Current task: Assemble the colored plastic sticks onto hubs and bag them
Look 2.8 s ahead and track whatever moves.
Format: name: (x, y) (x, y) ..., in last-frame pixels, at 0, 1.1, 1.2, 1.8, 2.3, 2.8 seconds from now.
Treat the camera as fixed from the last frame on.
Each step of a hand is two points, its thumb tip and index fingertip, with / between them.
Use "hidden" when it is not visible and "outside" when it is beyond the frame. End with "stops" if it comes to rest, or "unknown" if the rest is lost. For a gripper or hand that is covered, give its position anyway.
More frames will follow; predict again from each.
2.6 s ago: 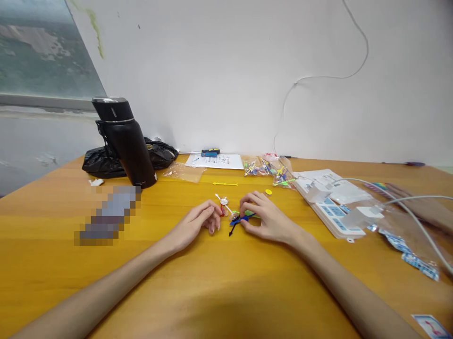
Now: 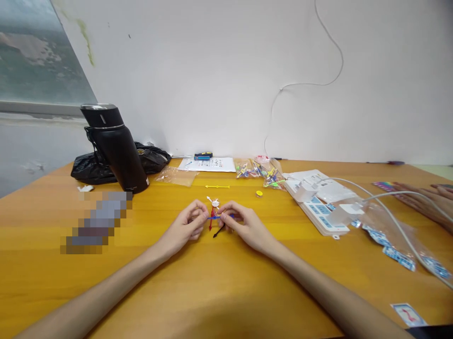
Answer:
blue plastic stick: (218, 218) (218, 187) stops
blue plastic hub: hidden hidden hidden (201, 212) (216, 214) (233, 198)
left hand: (209, 212)/(206, 216) (201, 228)/(210, 213) (200, 229)/(209, 213) (206, 212)/(209, 208) (211, 217)/(219, 210) (210, 215)/(221, 220)
right hand: (222, 215)/(219, 216) (231, 188)/(232, 192) (229, 189)/(231, 192) (231, 202)/(225, 198) (218, 220)/(214, 210) (234, 203)/(230, 194)

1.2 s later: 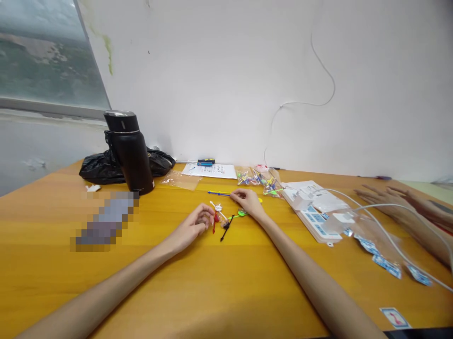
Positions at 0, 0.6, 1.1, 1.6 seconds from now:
blue plastic hub: hidden (207, 215) (221, 216) (237, 203)
left hand: (204, 231)/(214, 216) (212, 215)/(213, 211) (216, 220)/(223, 214) (216, 218)/(225, 223)
right hand: (231, 194)/(232, 198) (234, 207)/(228, 203) (223, 222)/(219, 213) (238, 207)/(234, 199)

